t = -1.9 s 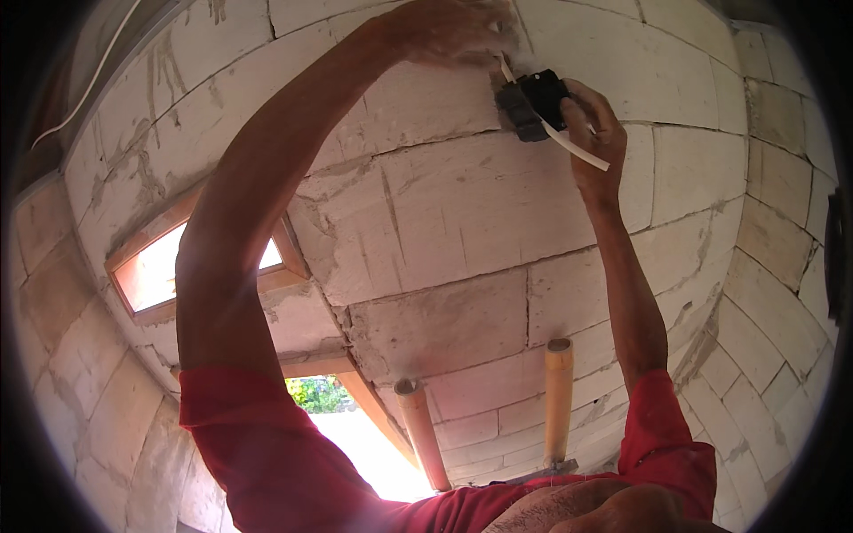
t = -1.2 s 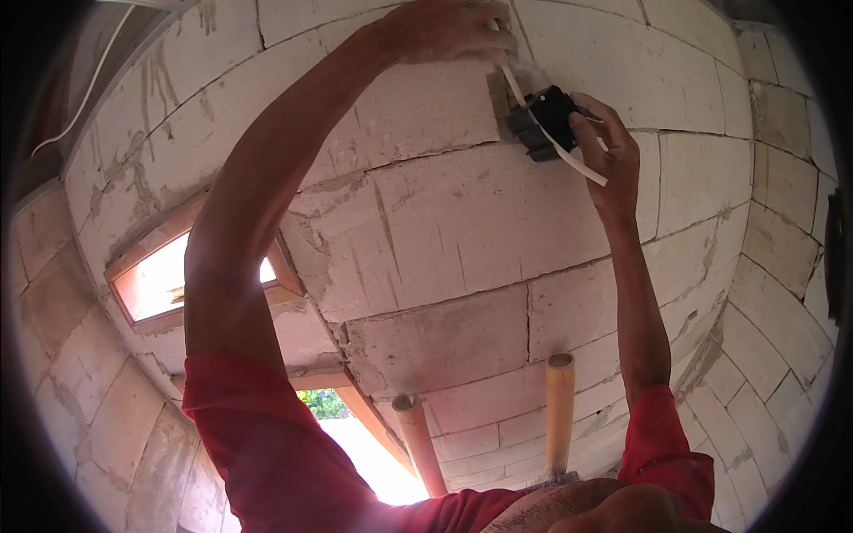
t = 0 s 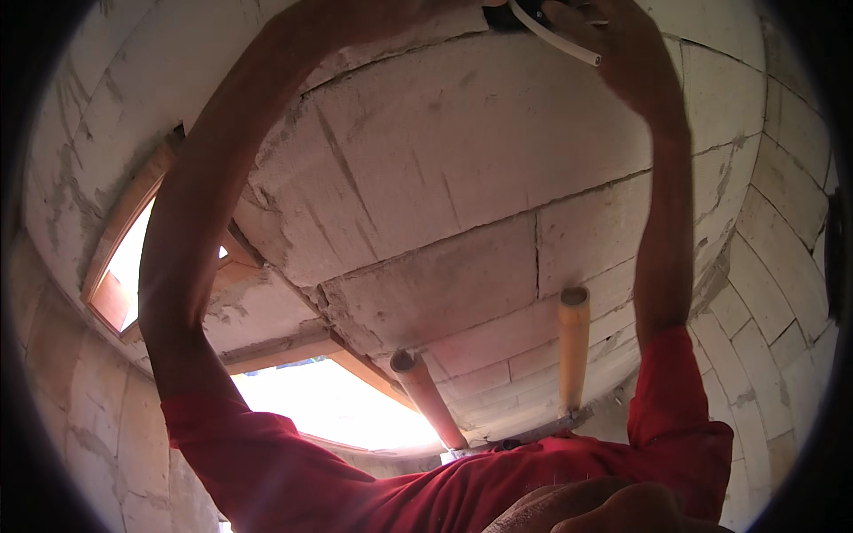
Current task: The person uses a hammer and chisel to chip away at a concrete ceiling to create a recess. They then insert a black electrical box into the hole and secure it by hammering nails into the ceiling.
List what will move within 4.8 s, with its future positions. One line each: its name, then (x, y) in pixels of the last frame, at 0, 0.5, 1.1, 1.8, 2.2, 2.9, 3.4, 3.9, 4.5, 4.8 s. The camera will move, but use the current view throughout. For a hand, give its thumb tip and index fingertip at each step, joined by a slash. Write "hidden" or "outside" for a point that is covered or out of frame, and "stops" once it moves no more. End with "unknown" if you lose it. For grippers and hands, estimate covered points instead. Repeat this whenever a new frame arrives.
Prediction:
black electrical box: (513, 13) (515, 4) (485, 28) (497, 10) (500, 21) (503, 11) (485, 4) outside (538, 0) (537, 4)
left hand: (483, 1)/outside (500, 26)/outside (495, 16)/outside (485, 19)/outside (487, 16)/outside (488, 19)/outside (486, 26)/outside outside outside outside
right hand: (554, 7)/outside (554, 20)/outside (545, 25)/outside (545, 20)/outside (544, 9)/outside outside outside outside outside outside

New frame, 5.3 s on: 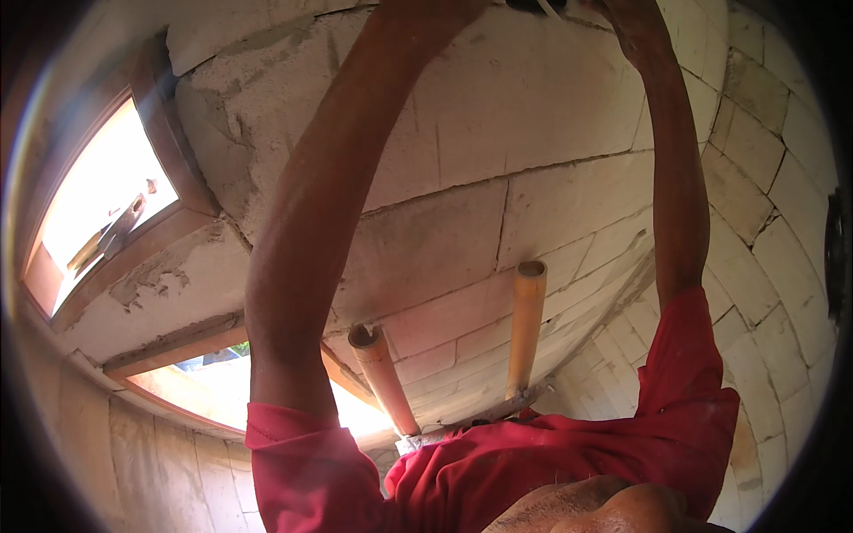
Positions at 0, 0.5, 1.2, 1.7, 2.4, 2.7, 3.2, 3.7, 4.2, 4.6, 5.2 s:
black electrical box: (533, 5) (501, 57) (402, 234) outside hidden (69, 258) (73, 264) stops
claw hammer with pale handle: (103, 241) (103, 241) (103, 241) (93, 272) (86, 298) (256, 450) (456, 320) (477, 426) (508, 424) (579, 367) (633, 326)
chisel with orange handle: hidden hidden hidden hidden (135, 253) (335, 383) (444, 345) (462, 400) (471, 425) (494, 305) (563, 35)
left hand: outside outside (439, 310)/(328, 189) (148, 503)/(130, 481) unknown
right hand: outside outside (415, 219)/(393, 203) (108, 219)/(104, 212) (85, 334)/(67, 327) (268, 459)/(232, 485) (470, 367)/(424, 309) (471, 449)/(442, 448) (524, 429)/(507, 414) (572, 377)/(558, 374) (624, 350)/(645, 311)

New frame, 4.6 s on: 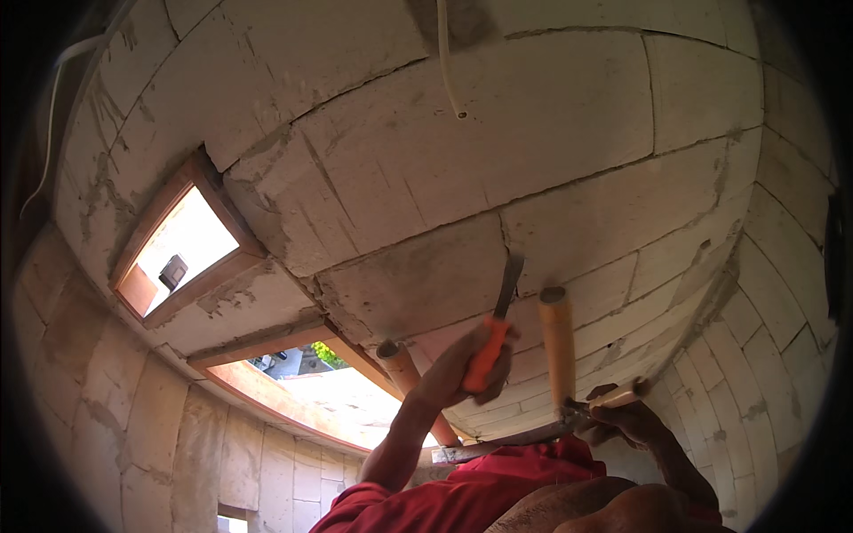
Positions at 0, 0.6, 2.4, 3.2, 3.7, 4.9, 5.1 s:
claw hammer with pale handle: (602, 402) (659, 363) (737, 252) (713, 257) (654, 181) (628, 160) (561, 176)
chisel with orange handle: (494, 330) (470, 72) hidden hidden (445, 86) hidden hidden
left hand: (481, 326)/(515, 341) (428, 56)/(489, 62) (496, 3)/(534, 3) (460, 9)/(504, 3) (441, 27)/(477, 29) outside (448, 3)/(483, 1)
right hand: (595, 412)/(585, 407) (654, 390)/(682, 347) (764, 245)/(721, 202) (641, 181)/(620, 170) (632, 171)/(622, 191) (613, 193)/(607, 178) (554, 190)/(570, 176)

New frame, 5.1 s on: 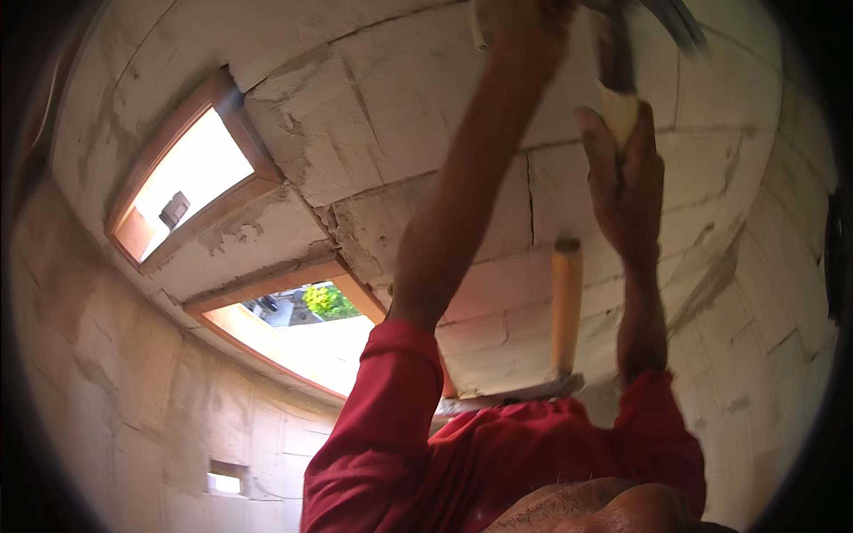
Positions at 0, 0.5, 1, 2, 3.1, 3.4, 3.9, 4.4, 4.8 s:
claw hammer with pale handle: (620, 109) (756, 220) (782, 225) (806, 253) (717, 112) (703, 123) (793, 201) (756, 147) (789, 183)
chisel with orange handle: hidden (505, 15) (612, 19) (587, 8) outside outside (570, 9) (576, 23) (580, 34)
left hand: outside outside outside/(601, 2) outside/(588, 6) outside outside outside outside (561, 10)/(583, 18)
right hand: (600, 130)/(611, 123) (766, 218)/(722, 227) (792, 233)/(755, 219) (821, 259)/(788, 238) (718, 117)/(691, 134) (675, 153)/(686, 138) (800, 185)/(762, 205) (806, 147)/(764, 104) (816, 152)/(777, 144)

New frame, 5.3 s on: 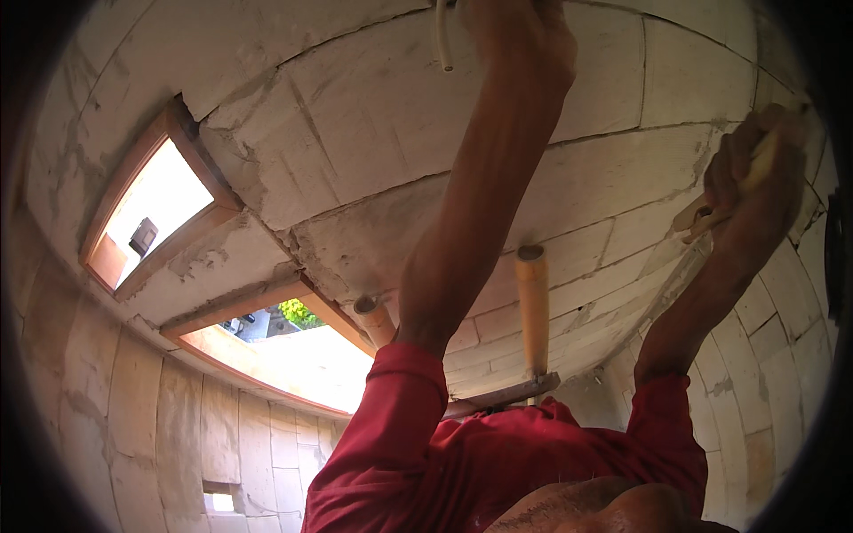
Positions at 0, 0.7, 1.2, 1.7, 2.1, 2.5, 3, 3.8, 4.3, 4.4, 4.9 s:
claw hammer with pale handle: (766, 157) (661, 100) (747, 191) (740, 182) (620, 77) (672, 86) (732, 156) (733, 141) (774, 190) (772, 186) (765, 180)
chisel with orange handle: (525, 24) outside (585, 15) hidden hidden hidden hidden hidden outside outside hidden
left hand: outside outside outside/(576, 2) outside outside outside outside outside outside outside outside
right hand: (801, 144)/(755, 122) (652, 116)/(629, 116) (755, 185)/(711, 206) (749, 185)/(709, 198) (640, 115)/(627, 102) (656, 88)/(638, 130) (742, 158)/(700, 184) (743, 114)/(695, 103) (810, 185)/(752, 157) (806, 180)/(746, 156) (784, 155)/(737, 152)

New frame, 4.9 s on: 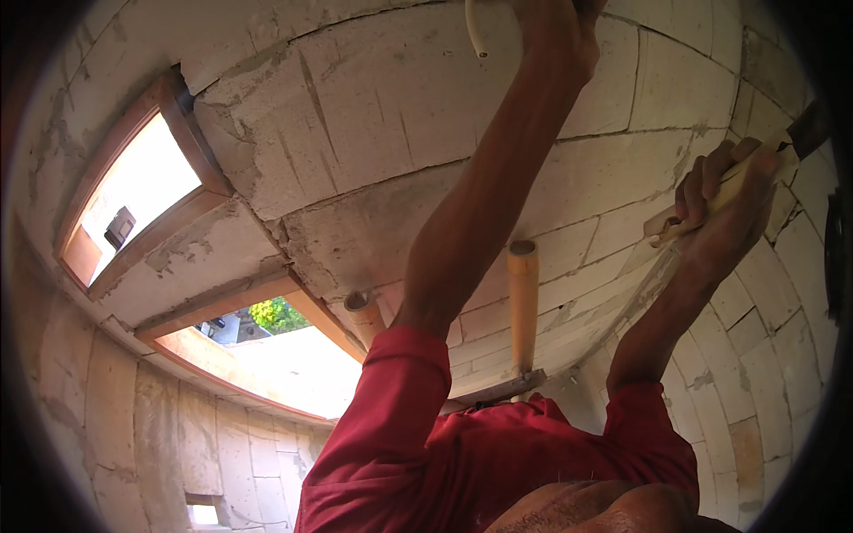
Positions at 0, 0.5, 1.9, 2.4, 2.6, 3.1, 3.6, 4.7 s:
claw hammer with pale handle: (756, 173) (679, 84) (643, 118) (708, 167) (717, 181) (739, 218) (641, 225) hidden
chisel with orange handle: hidden hidden outside (552, 48) (524, 8) (540, 8) (509, 263) (111, 275)
left hand: outside outside outside (519, 5)/(547, 27) outside outside (505, 232)/(525, 240) (91, 238)/(96, 247)
right hand: (772, 152)/(730, 150) (668, 84)/(652, 106) (631, 141)/(639, 136) (712, 170)/(675, 181) (717, 181)/(685, 189) (760, 205)/(716, 199) (644, 247)/(600, 224) (164, 193)/(164, 182)

